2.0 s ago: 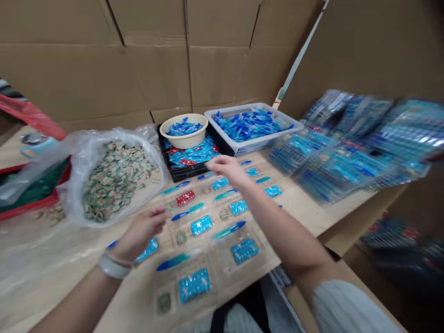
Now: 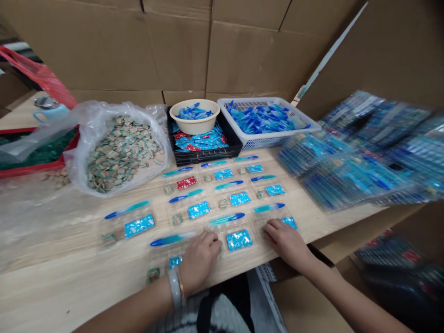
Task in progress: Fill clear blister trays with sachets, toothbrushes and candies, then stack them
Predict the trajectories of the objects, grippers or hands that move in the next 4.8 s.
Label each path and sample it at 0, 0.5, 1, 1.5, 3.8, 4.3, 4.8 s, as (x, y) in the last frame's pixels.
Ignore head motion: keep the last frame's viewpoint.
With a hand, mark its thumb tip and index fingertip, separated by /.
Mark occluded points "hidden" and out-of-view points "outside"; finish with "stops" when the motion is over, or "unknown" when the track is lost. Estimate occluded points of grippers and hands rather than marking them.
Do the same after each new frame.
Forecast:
filled blister tray with blue sachet: (130, 226) (130, 226) (130, 226) (120, 228) (175, 265) (224, 239) (165, 208)
filled blister tray with blue sachet: (169, 259) (178, 265) (178, 265) (178, 265) hidden hidden hidden
left hand: (219, 248)/(222, 249) (189, 216)/(192, 213) (31, 131)/(77, 144) (95, 234)/(95, 240) unknown
right hand: (269, 232)/(267, 236) (251, 212)/(249, 212) (98, 155)/(104, 151) (136, 215)/(141, 206) (203, 256)/(208, 238) (247, 232)/(249, 223) (216, 213)/(220, 198)

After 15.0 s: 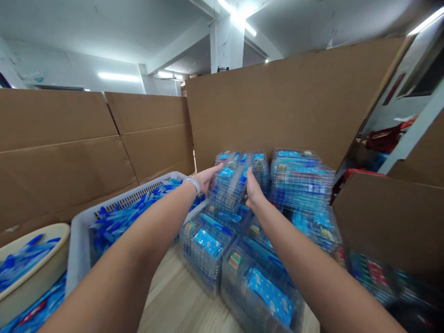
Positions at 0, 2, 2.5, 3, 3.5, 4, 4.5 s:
left hand: (223, 163)/(231, 179) (114, 247)/(130, 253) unknown

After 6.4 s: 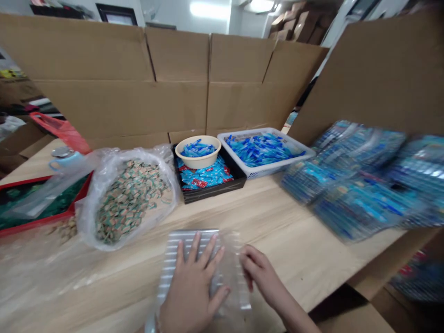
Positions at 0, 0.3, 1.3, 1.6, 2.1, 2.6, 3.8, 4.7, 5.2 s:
empty clear blister tray: (232, 270) (263, 219) (266, 197) stops
empty clear blister tray: hidden hidden hidden (285, 233) (284, 218) stops
empty clear blister tray: hidden hidden hidden hidden hidden (299, 264) (306, 251) stops
empty clear blister tray: hidden hidden hidden hidden hidden hidden (237, 218) (233, 207) (233, 207)
empty clear blister tray: hidden hidden hidden hidden hidden hidden hidden (210, 251) (245, 241)
left hand: (228, 288)/(228, 248) (228, 260)/(226, 223) (243, 254)/(240, 216) (244, 251)/(240, 216) (242, 255)/(238, 215) (236, 262)/(229, 222) (202, 264)/(199, 222) (202, 267)/(199, 228) (210, 284)/(205, 233)
right hand: (245, 252)/(250, 263) (281, 219)/(281, 223) (237, 222)/(242, 229) (315, 238)/(317, 244) (236, 225)/(236, 229) (317, 267)/(317, 276) (247, 220)/(250, 224) (216, 238)/(221, 246) (230, 256)/(232, 259)

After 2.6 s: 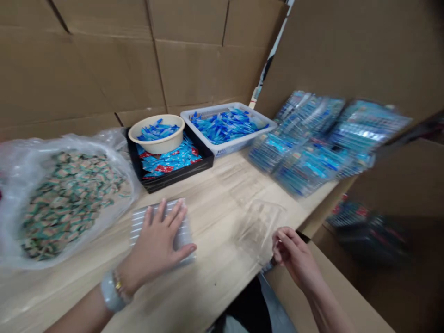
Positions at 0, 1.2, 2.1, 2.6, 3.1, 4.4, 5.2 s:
stack of empty clear blister trays: (162, 234) (162, 234) (162, 234) (162, 234) (162, 234) (162, 234) (122, 282)
empty clear blister tray: (260, 229) (269, 216) stops
empty clear blister tray: hidden (206, 200) (202, 190) stops
empty clear blister tray: hidden hidden (184, 237) (217, 219) (219, 210) stops
empty clear blister tray: hidden hidden hidden hidden (169, 245) (228, 247) (228, 247)
empty clear blister tray: hidden hidden hidden hidden hidden (119, 279) (157, 219)
left hand: (199, 245)/(192, 207) (161, 258)/(158, 215) (162, 260)/(158, 221) (170, 275)/(164, 224) (171, 279)/(167, 229) (139, 326)/(135, 253) (110, 274)/(102, 243)
right hand: (272, 229)/(273, 237) (213, 200)/(217, 203) (177, 226)/(184, 233) (193, 240)/(198, 242) (162, 242)/(167, 242) (136, 259)/(145, 260) (170, 227)/(176, 232)

